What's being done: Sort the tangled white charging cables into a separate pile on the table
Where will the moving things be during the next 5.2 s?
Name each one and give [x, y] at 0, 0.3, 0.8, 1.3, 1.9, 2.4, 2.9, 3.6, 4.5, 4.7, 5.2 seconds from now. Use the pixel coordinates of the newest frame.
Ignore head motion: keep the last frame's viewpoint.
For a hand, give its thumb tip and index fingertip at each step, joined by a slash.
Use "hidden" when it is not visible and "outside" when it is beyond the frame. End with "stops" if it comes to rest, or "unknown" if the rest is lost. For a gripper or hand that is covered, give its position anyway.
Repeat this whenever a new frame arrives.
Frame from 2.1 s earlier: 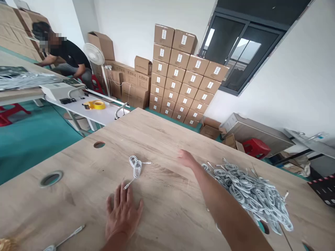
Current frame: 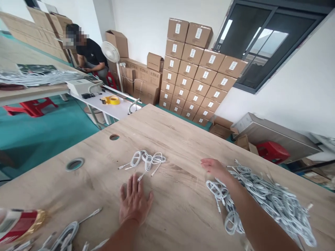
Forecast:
bunch of coiled white cables: hidden hidden [217, 179] [222, 178] [158, 154] [138, 152] stops
coiled white cable: hidden hidden hidden [217, 191] [217, 191] [214, 189] [180, 161] [155, 167] hidden hidden hidden
left hand: [145, 190]/[138, 178] [147, 185]/[139, 174] [148, 185]/[139, 174] [148, 186]/[139, 174] [148, 182]/[139, 172] stops
right hand: [200, 163]/[198, 160] [214, 184]/[215, 176] [222, 176]/[220, 177] [225, 181]/[227, 180] [171, 154]/[171, 151] [219, 188]/[214, 180] [180, 156]/[180, 163] [265, 182]/[259, 177] [189, 163]/[191, 151] [247, 180]/[244, 171] [271, 185]/[276, 182]

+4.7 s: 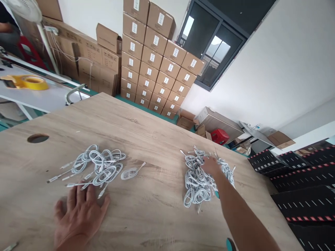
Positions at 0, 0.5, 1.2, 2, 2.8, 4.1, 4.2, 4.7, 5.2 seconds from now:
coiled white cable: hidden [218, 163] [115, 176] [115, 176] hidden hidden hidden hidden hidden
bunch of coiled white cables: hidden hidden hidden [211, 177] [125, 164] [118, 169] [118, 169] hidden hidden
coiled white cable: hidden hidden hidden hidden hidden [216, 159] [219, 159] [168, 152] hidden
right hand: [202, 164]/[201, 157] [217, 164]/[219, 161] [185, 164]/[186, 154] [210, 176]/[214, 177] [158, 160]/[159, 150] [212, 152]/[214, 155] [215, 151]/[217, 155] [175, 144]/[173, 145] [190, 173]/[187, 166]

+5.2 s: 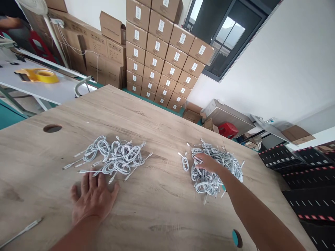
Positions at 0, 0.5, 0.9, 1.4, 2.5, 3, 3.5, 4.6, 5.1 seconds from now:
coiled white cable: hidden hidden [208, 153] [223, 157] [146, 151] hidden hidden hidden hidden
coiled white cable: hidden hidden hidden hidden [198, 155] [209, 158] [148, 155] hidden hidden
coiled white cable: hidden hidden hidden hidden hidden hidden hidden [195, 166] [203, 167]
right hand: [195, 166]/[192, 159] [182, 158]/[185, 160] [208, 149]/[208, 153] [225, 154]/[225, 154] [198, 157]/[198, 158] [207, 155]/[208, 154] [188, 159]/[192, 154] [192, 165]/[194, 162] [203, 162]/[199, 160]

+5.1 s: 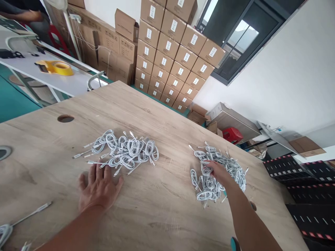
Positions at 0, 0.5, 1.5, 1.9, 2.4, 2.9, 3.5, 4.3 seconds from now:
bunch of coiled white cables: [194, 177] [194, 177] [196, 172] [161, 153] hidden hidden hidden hidden
coiled white cable: hidden hidden hidden hidden [206, 161] [217, 157] [192, 155] hidden
right hand: [207, 164]/[202, 161] [186, 153]/[184, 144] [194, 172]/[194, 170] [170, 148]/[170, 143] [211, 161]/[209, 158] [220, 153]/[218, 150] [191, 154]/[189, 151] [194, 159]/[192, 148]

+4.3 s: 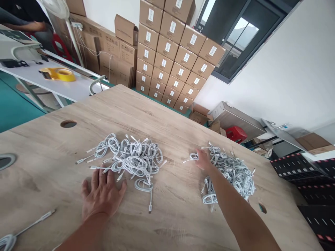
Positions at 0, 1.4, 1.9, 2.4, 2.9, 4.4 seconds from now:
bunch of coiled white cables: hidden hidden [206, 152] [184, 150] [160, 167] hidden
right hand: [198, 160]/[195, 150] [221, 161]/[215, 154] [208, 158]/[205, 155] [190, 147]/[186, 142] unknown

